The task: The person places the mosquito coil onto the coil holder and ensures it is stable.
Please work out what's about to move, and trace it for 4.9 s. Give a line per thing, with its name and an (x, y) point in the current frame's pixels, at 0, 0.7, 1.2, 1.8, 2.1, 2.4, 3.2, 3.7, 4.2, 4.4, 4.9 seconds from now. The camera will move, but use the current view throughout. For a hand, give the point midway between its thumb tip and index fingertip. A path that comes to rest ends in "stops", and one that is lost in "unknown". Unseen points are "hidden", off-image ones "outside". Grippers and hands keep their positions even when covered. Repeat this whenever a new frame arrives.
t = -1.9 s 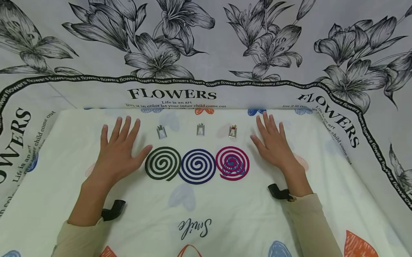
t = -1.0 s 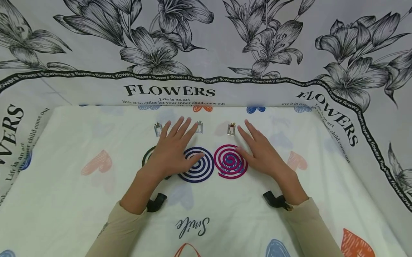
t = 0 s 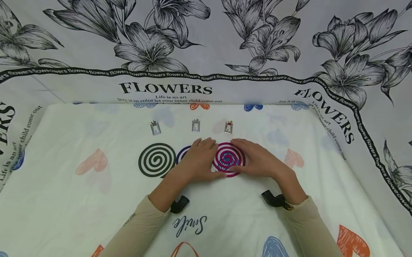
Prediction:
magenta mosquito coil: (229, 160) (229, 160) (229, 159) (229, 158) (229, 155) (229, 151) (229, 129) (231, 117) stops
left hand: (218, 161) (216, 162) (217, 162) (217, 161) (217, 159) (217, 155) (219, 127) (219, 110) stops
right hand: (227, 156) (228, 161) (228, 160) (228, 159) (228, 157) (228, 154) (229, 131) (232, 118) (232, 115) (232, 107) (233, 107)

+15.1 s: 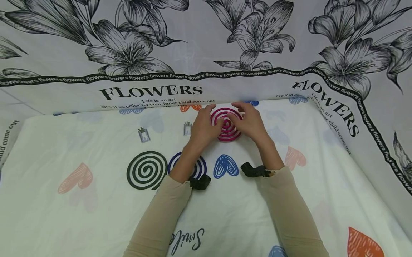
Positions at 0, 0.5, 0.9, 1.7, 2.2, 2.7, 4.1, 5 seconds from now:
left hand: (215, 112) (212, 109) (205, 116) (176, 130) (169, 144) (169, 159) (173, 175) unknown
right hand: (226, 109) (224, 108) (220, 109) (206, 120) (198, 136) (188, 154) (186, 172) (188, 171)

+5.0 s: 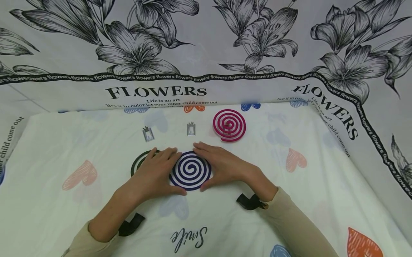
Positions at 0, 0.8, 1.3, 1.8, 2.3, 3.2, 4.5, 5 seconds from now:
dark purple mosquito coil: (191, 171) (191, 171) (191, 171) (192, 171) (192, 170) (192, 166) (192, 163) (192, 162)

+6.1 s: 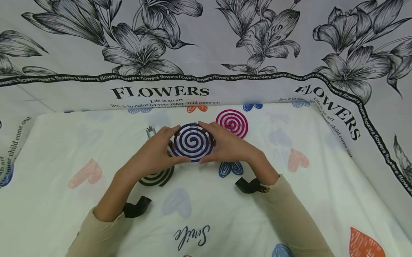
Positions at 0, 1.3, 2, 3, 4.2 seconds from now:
dark purple mosquito coil: (193, 142) (193, 117) (195, 116) (194, 117) (194, 122)
left hand: (180, 143) (176, 111) (178, 109) (179, 111) (183, 116)
right hand: (193, 143) (197, 116) (195, 105) (193, 105) (193, 110)

